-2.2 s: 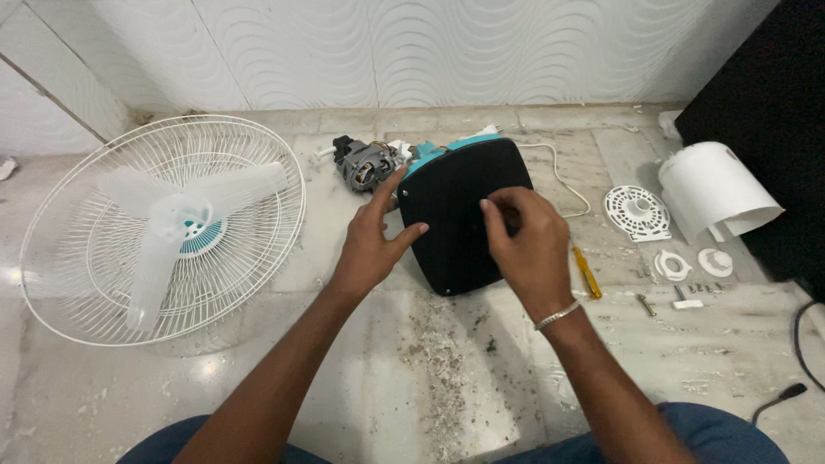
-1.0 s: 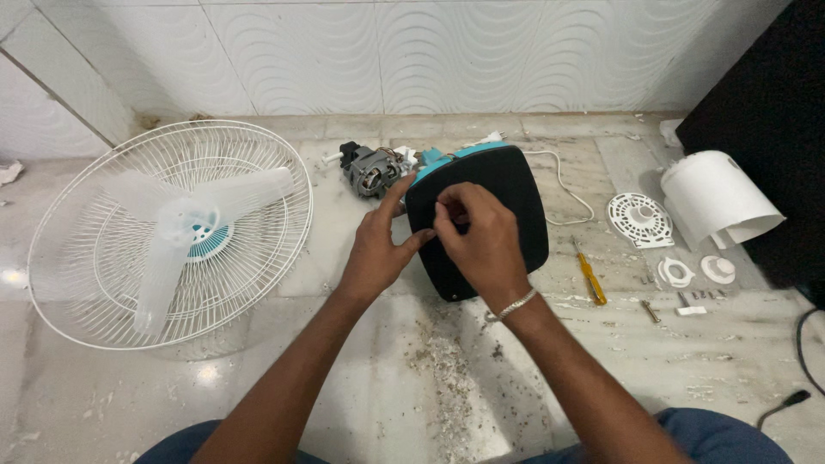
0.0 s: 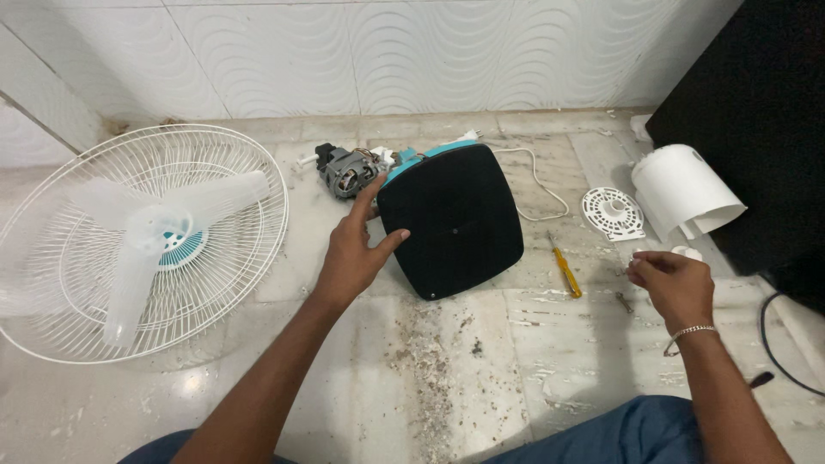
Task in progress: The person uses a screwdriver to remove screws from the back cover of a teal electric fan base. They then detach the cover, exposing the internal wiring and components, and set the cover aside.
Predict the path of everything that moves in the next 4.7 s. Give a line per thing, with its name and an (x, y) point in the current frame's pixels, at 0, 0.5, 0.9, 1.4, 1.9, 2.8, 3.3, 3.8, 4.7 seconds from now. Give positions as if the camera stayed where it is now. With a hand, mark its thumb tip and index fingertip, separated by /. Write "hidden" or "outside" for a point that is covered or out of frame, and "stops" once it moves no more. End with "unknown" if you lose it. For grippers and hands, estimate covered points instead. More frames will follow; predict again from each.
teal fan base with black cover: (450, 220) (450, 220) (450, 220) (450, 219) (450, 220) (448, 220) (459, 217) (475, 209) (451, 217)
yellow-handled screwdriver: (565, 267) (565, 267) (565, 267) (565, 267) (565, 267) (556, 257) (576, 244) (556, 252) (526, 248)
small silver screw: (433, 295) (433, 295) (433, 295) (433, 295) (433, 295) (433, 295) (428, 291) (414, 267) (386, 220)
left hand: (407, 239)/(379, 177) (409, 237)/(380, 174) (410, 237)/(381, 175) (412, 235)/(383, 171) (411, 233)/(383, 169) (408, 235)/(374, 172) (423, 275)/(410, 238) (424, 245)/(421, 208) (399, 228)/(388, 188)
right hand: (637, 261)/(636, 257) (617, 280)/(622, 277) (609, 280)/(616, 281) (608, 278)/(615, 277) (615, 251)/(623, 254) (559, 271)/(567, 263) (551, 240)/(558, 247) (529, 242)/(528, 227) (498, 253)/(511, 244)

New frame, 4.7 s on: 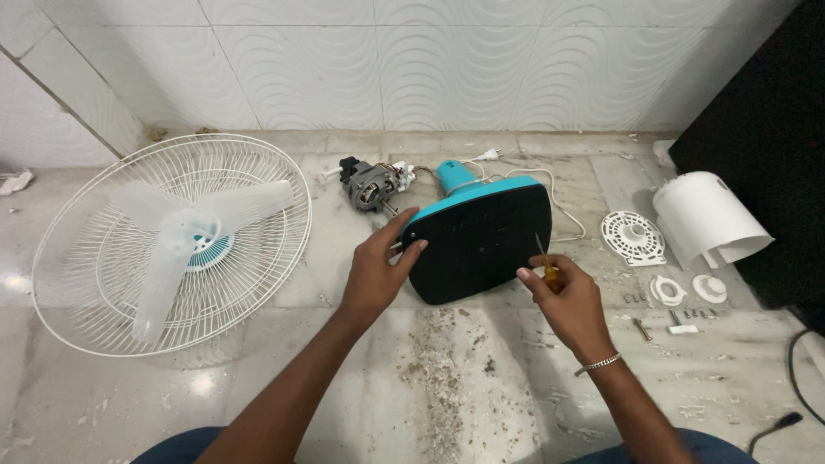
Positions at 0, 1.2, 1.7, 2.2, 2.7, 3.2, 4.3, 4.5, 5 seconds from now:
yellow-handled screwdriver: (549, 269) (474, 258) (475, 252) (455, 267) (455, 267) (446, 262) (443, 259) (437, 254) (452, 256)
left hand: (426, 243)/(417, 204) (430, 266)/(421, 207) stops
right hand: (521, 272)/(533, 264) (469, 265)/(469, 244) (474, 258)/(481, 234) (453, 278)/(455, 255) (452, 278)/(454, 257) (445, 280)/(449, 249) (443, 269)/(444, 253) (450, 283)/(444, 249) (460, 263)/(449, 258)

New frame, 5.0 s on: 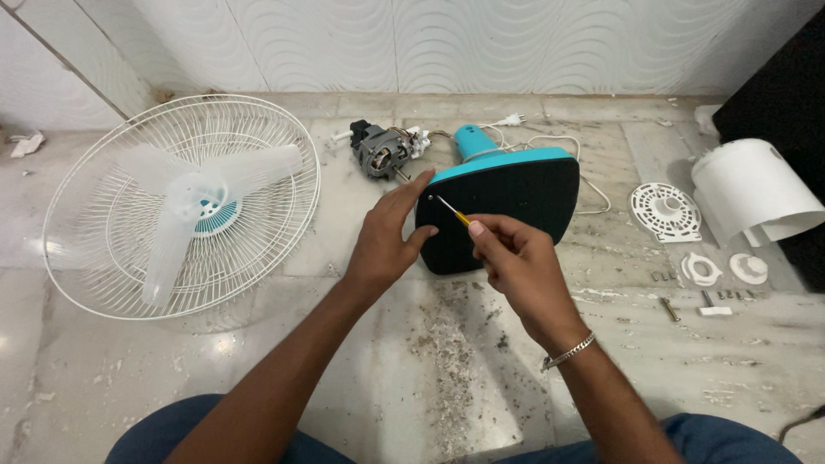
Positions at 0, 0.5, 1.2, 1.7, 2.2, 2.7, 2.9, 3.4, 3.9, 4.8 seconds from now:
right hand: (474, 229)/(463, 224) (466, 229)/(454, 228) (468, 228)/(453, 229) (460, 232)/(442, 246) (458, 228)/(442, 233) (462, 233)/(467, 212) (468, 224)/(473, 211) (476, 217)/(461, 232) (469, 224)/(457, 239) (476, 217)/(460, 234)

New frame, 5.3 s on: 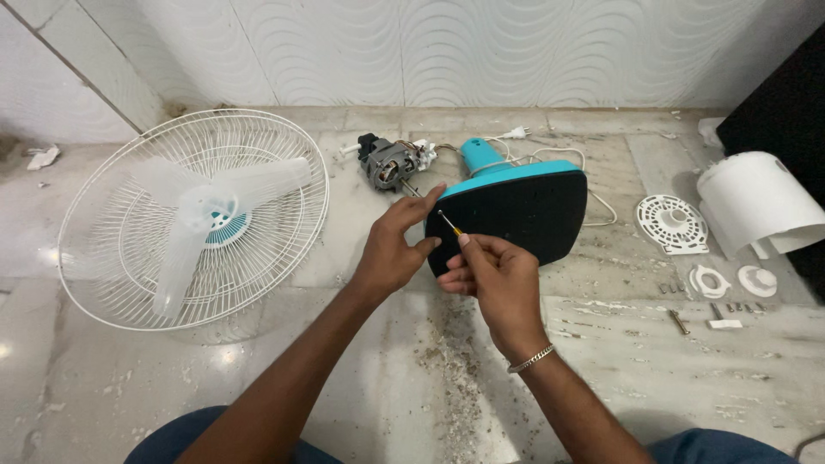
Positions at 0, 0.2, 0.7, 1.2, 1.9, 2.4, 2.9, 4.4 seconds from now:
yellow-handled screwdriver: (459, 233) (460, 235) (457, 232) (480, 235) (466, 230) stops
right hand: (466, 238)/(456, 239) (462, 239)/(450, 237) (480, 268)/(466, 228) (473, 239)/(480, 222) (469, 241)/(466, 236) stops

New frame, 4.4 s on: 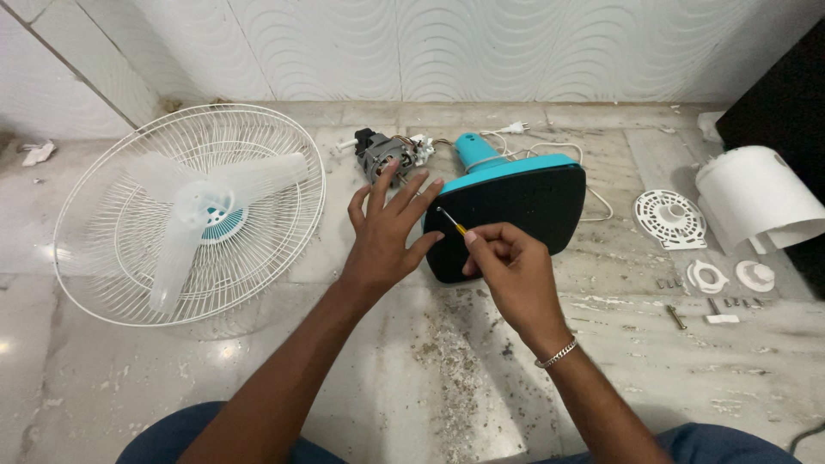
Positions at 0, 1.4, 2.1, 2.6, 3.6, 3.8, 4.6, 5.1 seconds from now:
right hand: (470, 237)/(464, 238) (456, 245)/(461, 239) (481, 235)/(481, 224) (474, 236)/(464, 247) (467, 237)/(458, 251) (466, 239)/(460, 247) (466, 251)/(470, 245) (469, 242)/(475, 241)

